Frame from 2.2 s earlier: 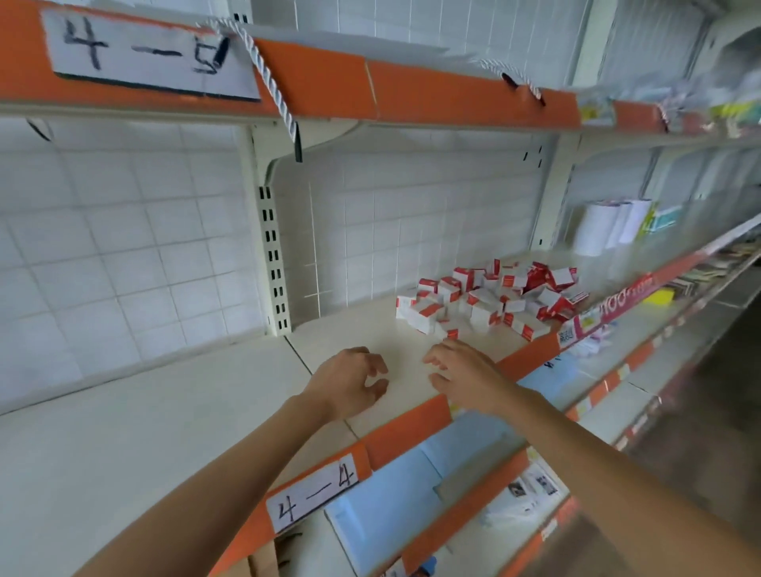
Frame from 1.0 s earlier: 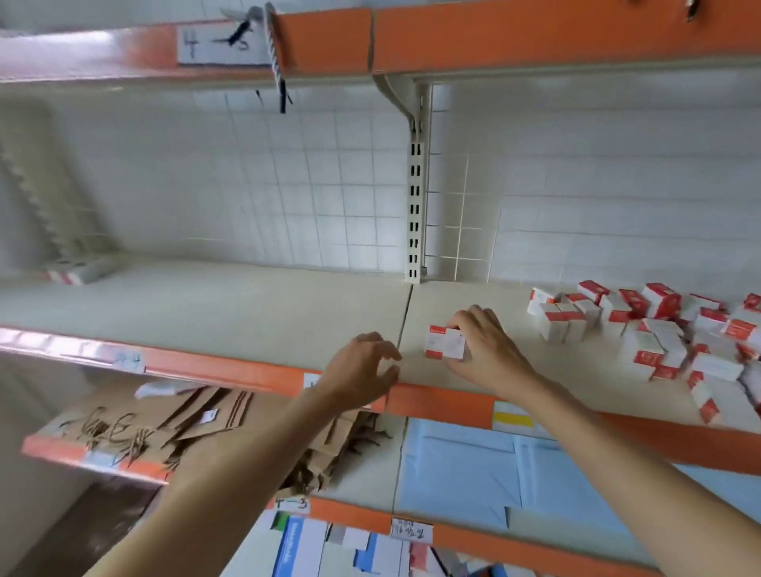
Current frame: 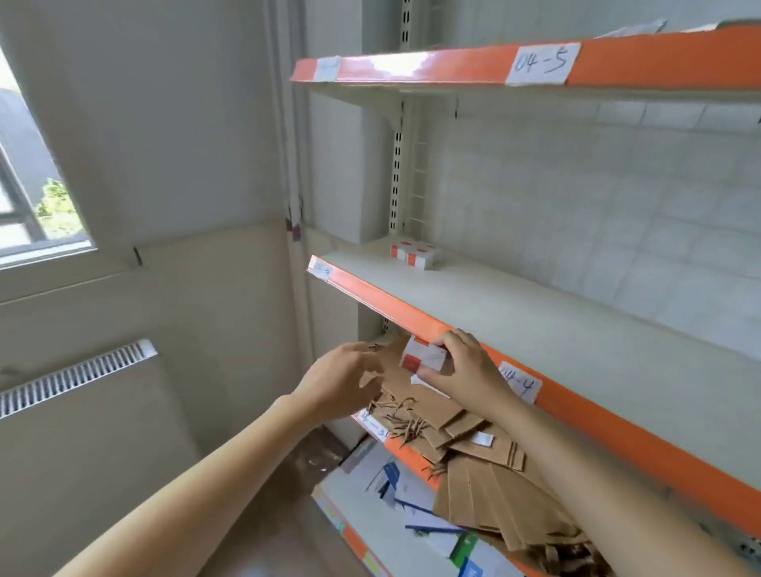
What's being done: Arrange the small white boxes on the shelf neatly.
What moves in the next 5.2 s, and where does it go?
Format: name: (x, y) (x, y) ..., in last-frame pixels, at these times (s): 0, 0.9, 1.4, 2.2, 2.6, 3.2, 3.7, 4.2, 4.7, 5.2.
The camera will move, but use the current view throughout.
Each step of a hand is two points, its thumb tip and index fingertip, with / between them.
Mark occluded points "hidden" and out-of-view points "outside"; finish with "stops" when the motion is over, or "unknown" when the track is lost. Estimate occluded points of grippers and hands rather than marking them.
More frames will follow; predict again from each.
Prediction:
small white and red box: (423, 356) (401, 263) (394, 257) stops
small white and red box: outside outside outside outside outside outside outside outside outside (700, 420)
left hand: (385, 372)/(388, 367) (375, 261)/(379, 265) (373, 254)/(376, 258) (492, 308)/(497, 312) (718, 442)/(720, 449) outside outside outside outside (631, 423)/(624, 418)
right hand: (419, 366)/(431, 346) (394, 265)/(406, 256) (390, 258)/(402, 244) (525, 324)/(530, 321) outside outside outside outside outside (714, 434)/(717, 413)

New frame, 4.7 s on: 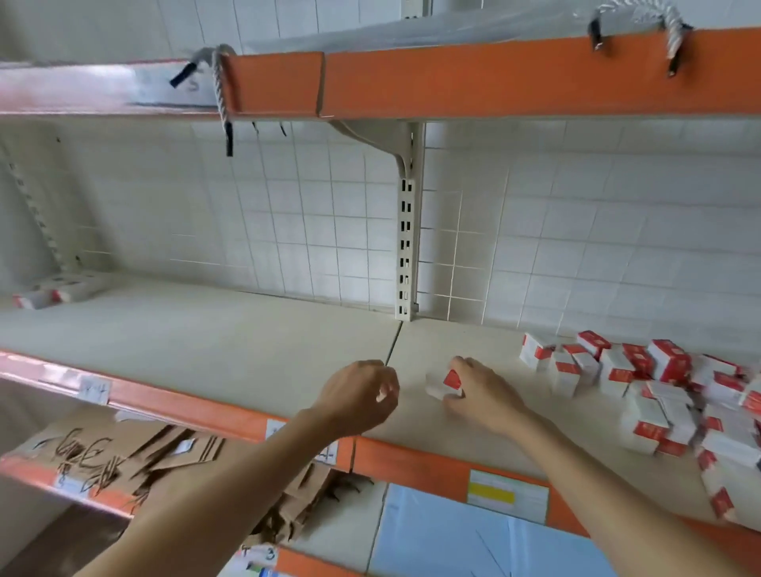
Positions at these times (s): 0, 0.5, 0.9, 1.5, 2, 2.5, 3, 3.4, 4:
small white and red box: (445, 383) (211, 369) (11, 410) (62, 309) (90, 315) (97, 319) (99, 308) (92, 309) (65, 311)
left hand: (390, 386)/(394, 390) (120, 395)/(131, 392) outside outside (81, 292)/(72, 317) (87, 324)/(98, 311) (92, 320)/(97, 299) (97, 324)/(77, 315) (24, 320)/(31, 317)
right hand: (439, 389)/(448, 371) (193, 378)/(202, 361) outside/(9, 402) (61, 314)/(69, 308) (126, 299)/(122, 304) (143, 305)/(141, 307) (143, 311)/(140, 310) (126, 312)/(129, 313) (43, 317)/(72, 302)

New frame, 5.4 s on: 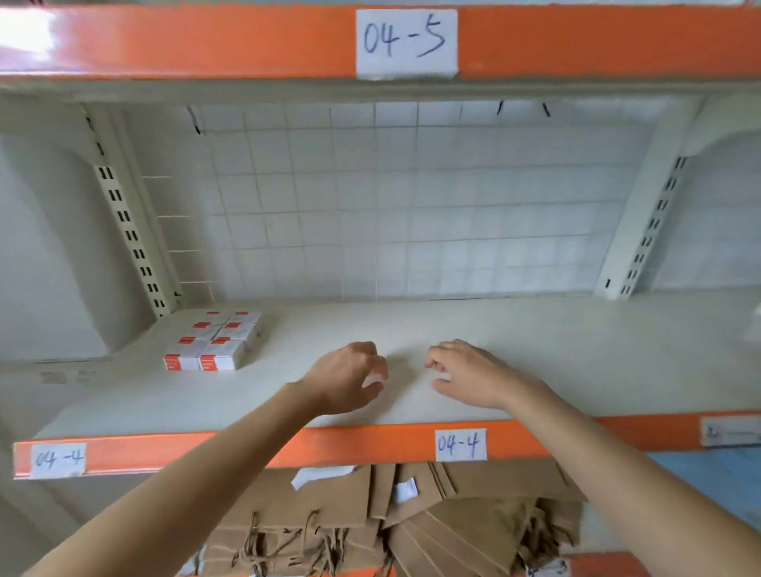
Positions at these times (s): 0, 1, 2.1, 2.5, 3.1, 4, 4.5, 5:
small white and red box: hidden outside outside outside (610, 495) (272, 360) (308, 357) (308, 376)
left hand: (384, 376)/(388, 372) outside outside outside outside (239, 442)/(235, 437) (285, 340)/(277, 366) (308, 385)/(297, 362)
right hand: (429, 372)/(423, 357) outside outside outside (610, 526)/(586, 473) (286, 361)/(280, 345) (330, 366)/(319, 350) (345, 348)/(323, 347)

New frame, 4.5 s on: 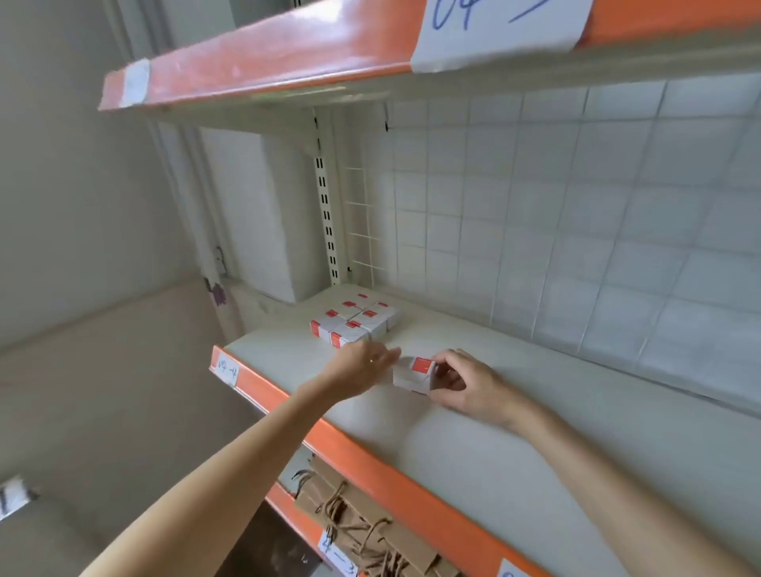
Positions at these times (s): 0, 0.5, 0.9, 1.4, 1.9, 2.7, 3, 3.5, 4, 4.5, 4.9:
small white and red box: (415, 374) (406, 391) (402, 372) (418, 374) (344, 359) (311, 336) stops
left hand: (397, 348)/(384, 368) (399, 403)/(403, 373) (396, 385)/(396, 357) (399, 392)/(402, 384) (304, 355)/(308, 353) (323, 366)/(325, 369) (402, 395)/(407, 394) outside unknown
right hand: (428, 395)/(426, 372) (460, 380)/(438, 370) (457, 383)/(439, 370) (410, 377)/(420, 370) (333, 364)/(348, 345) (345, 346)/(358, 330) (441, 399)/(452, 381) outside unknown

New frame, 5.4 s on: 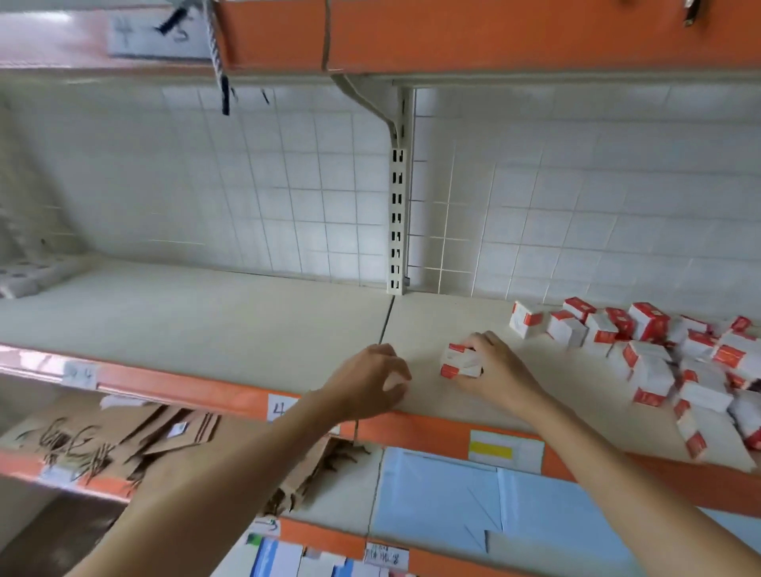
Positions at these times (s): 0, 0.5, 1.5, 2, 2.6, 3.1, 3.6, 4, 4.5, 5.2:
small white and red box: (461, 362) (189, 363) (45, 304) (56, 309) (71, 291) (75, 291) (74, 300) (51, 301) outside outside
left hand: (408, 380)/(414, 373) (131, 394)/(142, 383) outside (39, 319)/(46, 293) (52, 277)/(46, 299) (63, 283)/(69, 287) (48, 314)/(54, 287) (16, 301)/(23, 291) outside outside
right hand: (454, 377)/(461, 347) (175, 376)/(186, 347) (32, 309)/(44, 291) (130, 297)/(124, 287) (132, 299)/(124, 287) (133, 300)/(124, 288) (81, 285)/(79, 292) (35, 305)/(53, 291) outside outside/(3, 280)

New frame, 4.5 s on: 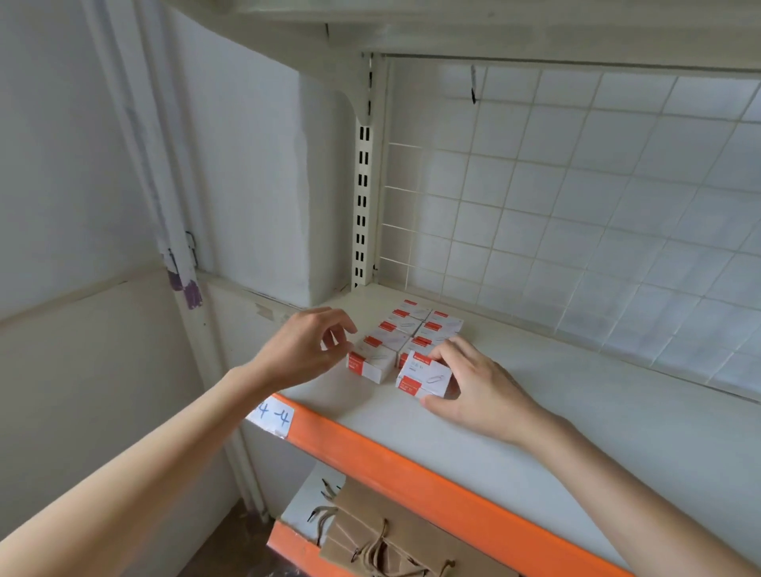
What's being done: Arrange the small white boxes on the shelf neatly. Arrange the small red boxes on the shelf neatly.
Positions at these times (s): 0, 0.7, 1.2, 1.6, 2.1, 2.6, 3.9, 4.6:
left hand: (346, 341)/(355, 333) (420, 334)/(423, 332) outside outside outside outside outside unknown
right hand: (419, 392)/(428, 360) (464, 398)/(462, 368) outside outside unknown

